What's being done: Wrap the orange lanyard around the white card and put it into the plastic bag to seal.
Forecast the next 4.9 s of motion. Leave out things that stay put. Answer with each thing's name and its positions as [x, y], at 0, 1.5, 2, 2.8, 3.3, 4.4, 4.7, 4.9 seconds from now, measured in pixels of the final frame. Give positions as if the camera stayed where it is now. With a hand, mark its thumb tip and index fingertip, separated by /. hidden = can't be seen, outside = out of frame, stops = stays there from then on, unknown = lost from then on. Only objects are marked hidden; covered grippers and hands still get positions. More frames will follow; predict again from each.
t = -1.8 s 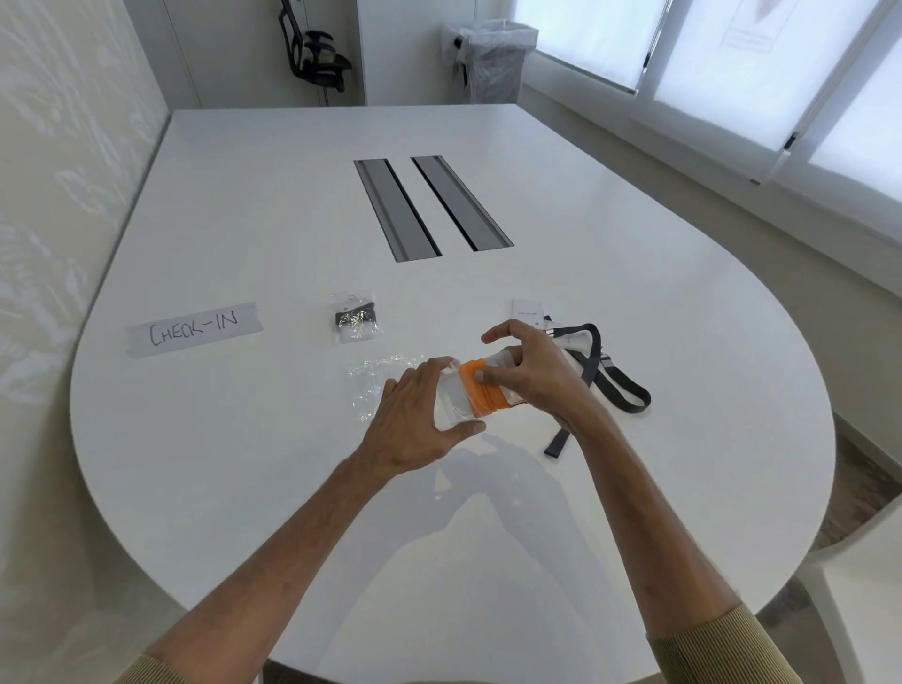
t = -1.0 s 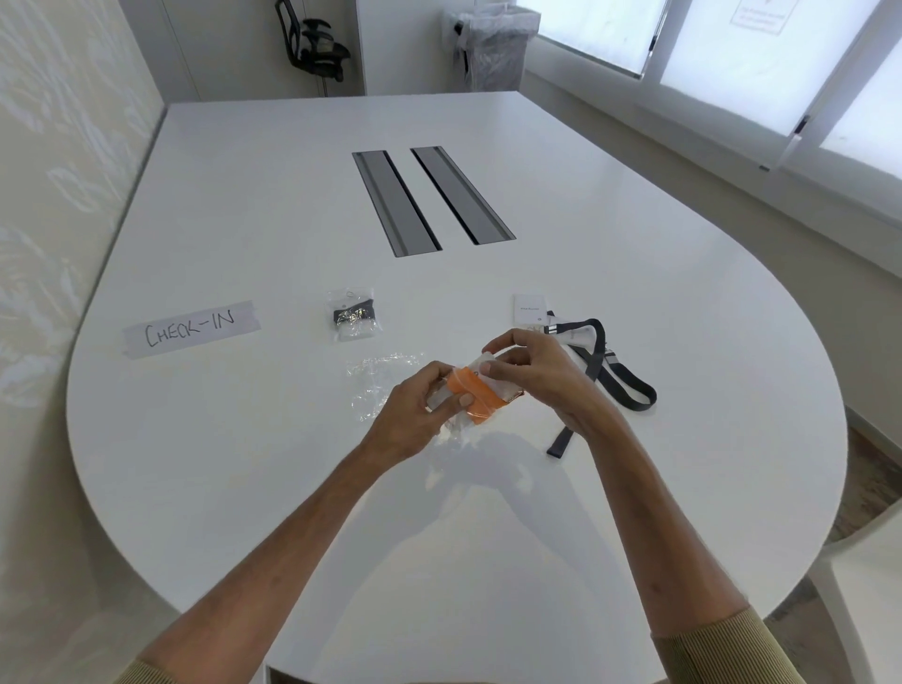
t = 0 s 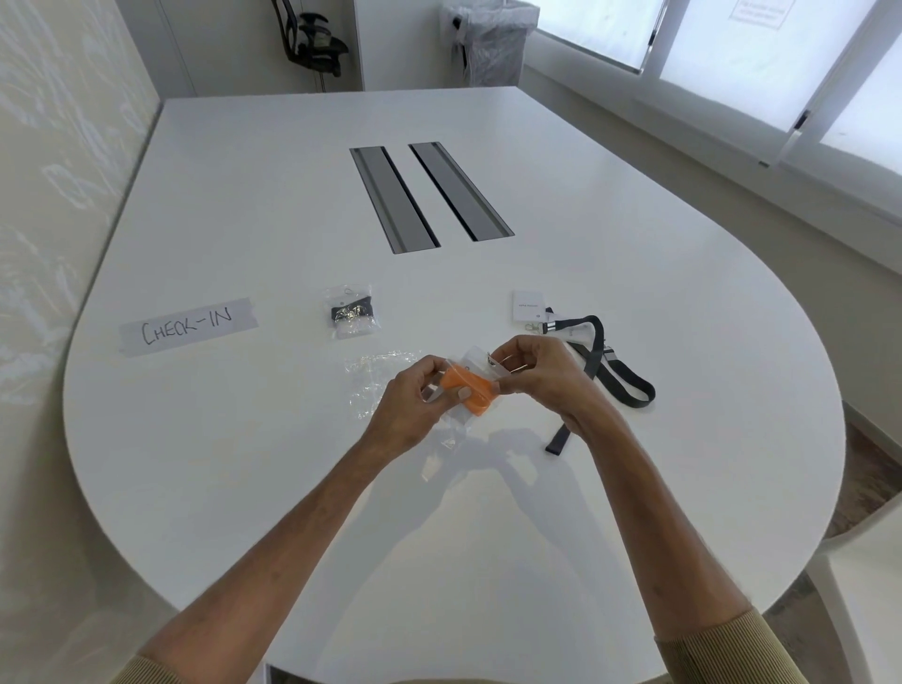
white card with orange lanyard: [468, 388] [468, 401] [470, 407] [469, 400] [459, 387] [412, 332] [401, 317] [399, 311]
small clear plastic bag: [464, 394] [465, 400] [469, 405] [467, 398] [461, 387] [413, 333] [402, 319] [401, 312]
left hand: [467, 389]/[455, 383] [468, 380]/[471, 363] [466, 358]/[478, 367] [457, 352]/[470, 357] [444, 344]/[452, 349] [395, 322]/[384, 314] [387, 310]/[372, 301] [382, 302]/[368, 293]
right hand: [497, 394]/[499, 369] [496, 372]/[494, 372] [490, 378]/[489, 377] [497, 363]/[502, 355] [477, 370]/[491, 379] [429, 325]/[429, 327] [420, 308]/[419, 309] [418, 301]/[417, 302]

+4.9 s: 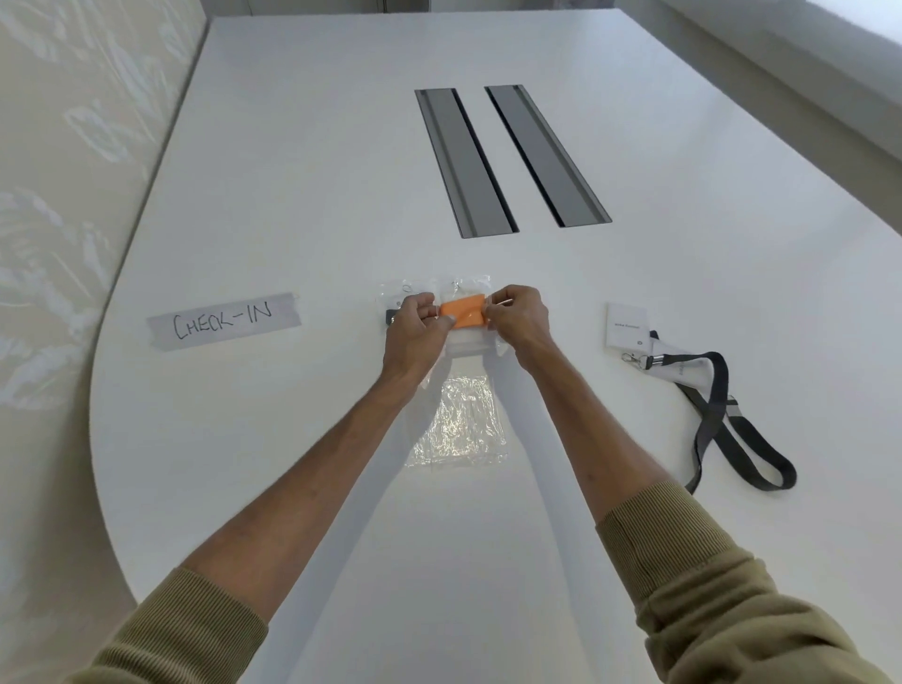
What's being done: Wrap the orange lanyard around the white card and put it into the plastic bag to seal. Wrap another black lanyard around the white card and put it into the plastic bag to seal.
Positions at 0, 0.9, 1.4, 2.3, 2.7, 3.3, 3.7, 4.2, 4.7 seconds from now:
white card with black lanyard: [627, 327] [627, 327] [627, 327] [630, 325] [625, 320] [609, 361] [579, 414] [530, 377] [492, 351]
left hand: [450, 316]/[431, 299] [476, 332]/[474, 307] [602, 380]/[603, 353] [606, 372]/[612, 335] [612, 384]/[620, 341] [592, 358]/[581, 312] [576, 408]/[569, 416] [532, 405]/[531, 379] [492, 387]/[496, 379]
right hand: [491, 312]/[489, 311] [515, 329]/[510, 321] [637, 382]/[630, 371] [658, 351]/[666, 357] [655, 351]/[649, 349] [651, 363]/[653, 368] [634, 394]/[629, 398] [589, 455]/[595, 403] [551, 420]/[537, 430]

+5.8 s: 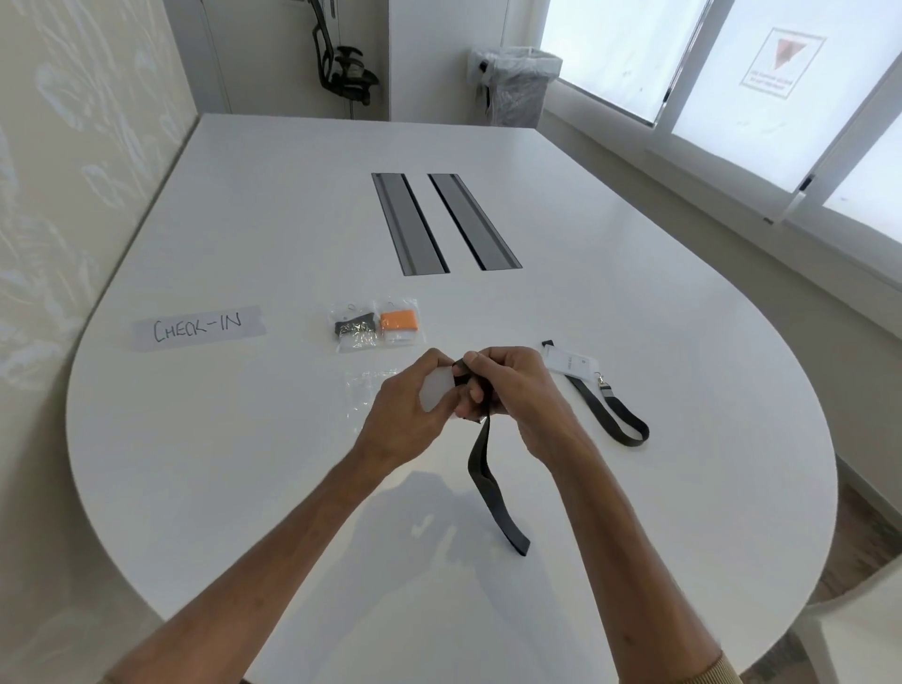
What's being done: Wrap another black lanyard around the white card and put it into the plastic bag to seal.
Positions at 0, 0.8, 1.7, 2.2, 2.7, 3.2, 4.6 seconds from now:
white card with black lanyard: [448, 385] [492, 452] [456, 351] [443, 370] [458, 407] [469, 410] [464, 381]
left hand: [462, 386]/[455, 376] [487, 448]/[474, 439] [454, 341]/[434, 344] [436, 363]/[428, 356] [458, 390]/[445, 389] [464, 388]/[447, 392] [447, 383]/[445, 387]
right hand: [473, 357]/[462, 382] [530, 369]/[524, 371] [466, 389]/[449, 402] [463, 359]/[449, 386] [487, 340]/[473, 357] [525, 360]/[521, 332] [472, 384]/[448, 400]

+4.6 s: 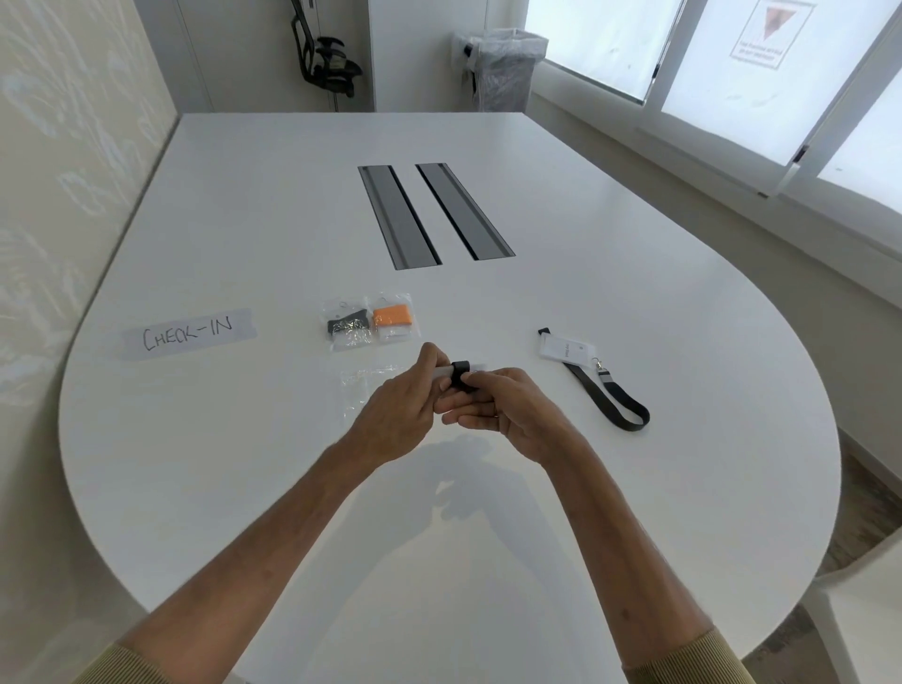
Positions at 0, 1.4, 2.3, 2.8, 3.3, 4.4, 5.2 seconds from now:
white card with black lanyard: [459, 375] [513, 438] [495, 439] [484, 440] stops
small clear plastic bag: [362, 394] [362, 394] [362, 394] [362, 394] [375, 397] [427, 396] [454, 397]
left hand: [443, 378]/[441, 382] [494, 479]/[496, 430] [436, 448]/[444, 415] [365, 439]/[366, 407] [365, 435]/[366, 398] [407, 386]/[403, 381] [447, 381]/[447, 391]
right hand: [468, 377]/[444, 395] [525, 432]/[532, 435] [455, 403]/[451, 396] [400, 424]/[399, 416] [405, 411]/[406, 413] [465, 381]/[461, 392] [446, 394]/[459, 405]

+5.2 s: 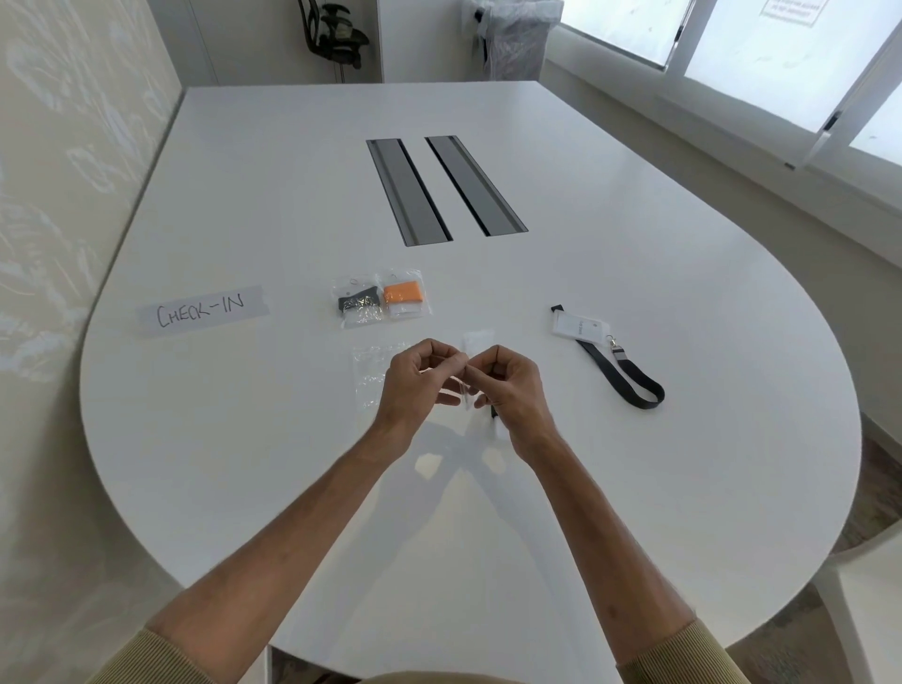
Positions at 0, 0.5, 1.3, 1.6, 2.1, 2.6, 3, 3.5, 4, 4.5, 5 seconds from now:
small clear plastic bag: [467, 372] [464, 378] [467, 383] [466, 383] [462, 378] [465, 376] [458, 369] [450, 365] [446, 370] [450, 373] [448, 382]
left hand: [459, 357]/[460, 367] [462, 357]/[457, 370] [459, 361]/[455, 374] [452, 363]/[449, 376] [453, 361]/[451, 375] [456, 363]/[445, 378] [437, 360]/[427, 374] [430, 346]/[437, 364] [415, 350]/[417, 361] [467, 413]/[447, 323] [472, 413]/[457, 345]
right hand: [458, 370]/[471, 381] [464, 367]/[464, 379] [471, 360]/[475, 373] [475, 362]/[480, 371] [464, 370]/[472, 381] [474, 368]/[481, 373] [478, 379]/[476, 369] [470, 356]/[476, 382] [479, 354]/[478, 365] [453, 362]/[458, 378] [458, 369]/[460, 384]

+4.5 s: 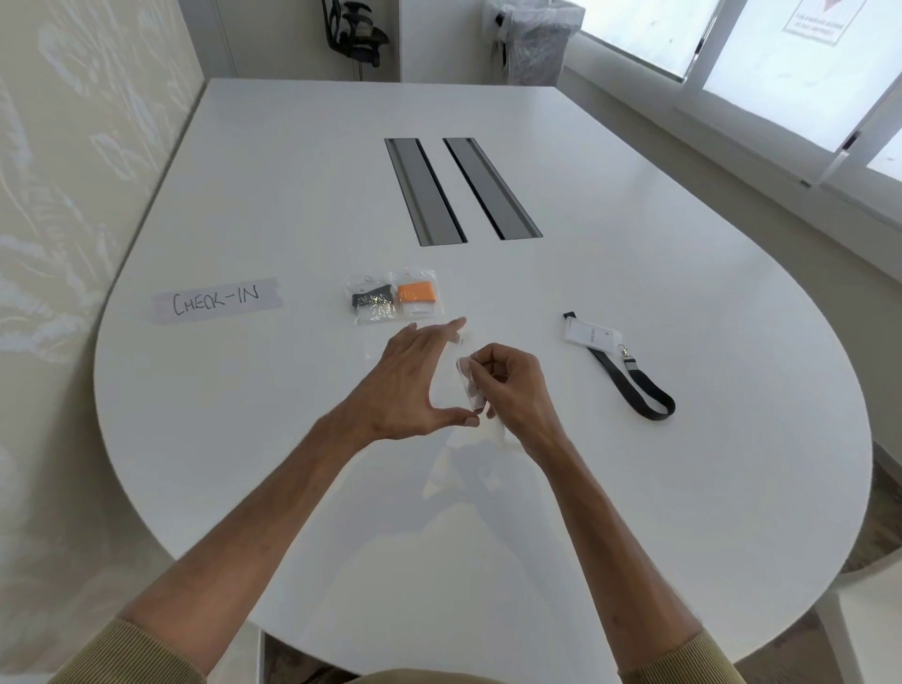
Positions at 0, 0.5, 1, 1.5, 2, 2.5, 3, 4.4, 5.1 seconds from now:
white card with black lanyard: [517, 423] [517, 423] [517, 423] [517, 423] [543, 422] [535, 420] [541, 398] [507, 372] [497, 374]
small clear plastic bag: [462, 375] [460, 384] [463, 388] [500, 426] [505, 441] [500, 446] [482, 429] [461, 391] [465, 390]
left hand: [480, 416]/[462, 325] [484, 416]/[471, 347] [483, 415]/[475, 360] [522, 460]/[514, 404] [526, 470]/[515, 417] [517, 474]/[510, 421] [505, 450]/[488, 411] [495, 411]/[454, 366] [497, 407]/[459, 370]
right hand: [467, 364]/[471, 381] [471, 371]/[473, 386] [488, 370]/[484, 390] [562, 402]/[567, 414] [544, 413]/[558, 427] [538, 414]/[547, 411] [548, 399]/[561, 385] [505, 383]/[527, 370] [499, 378]/[504, 363]

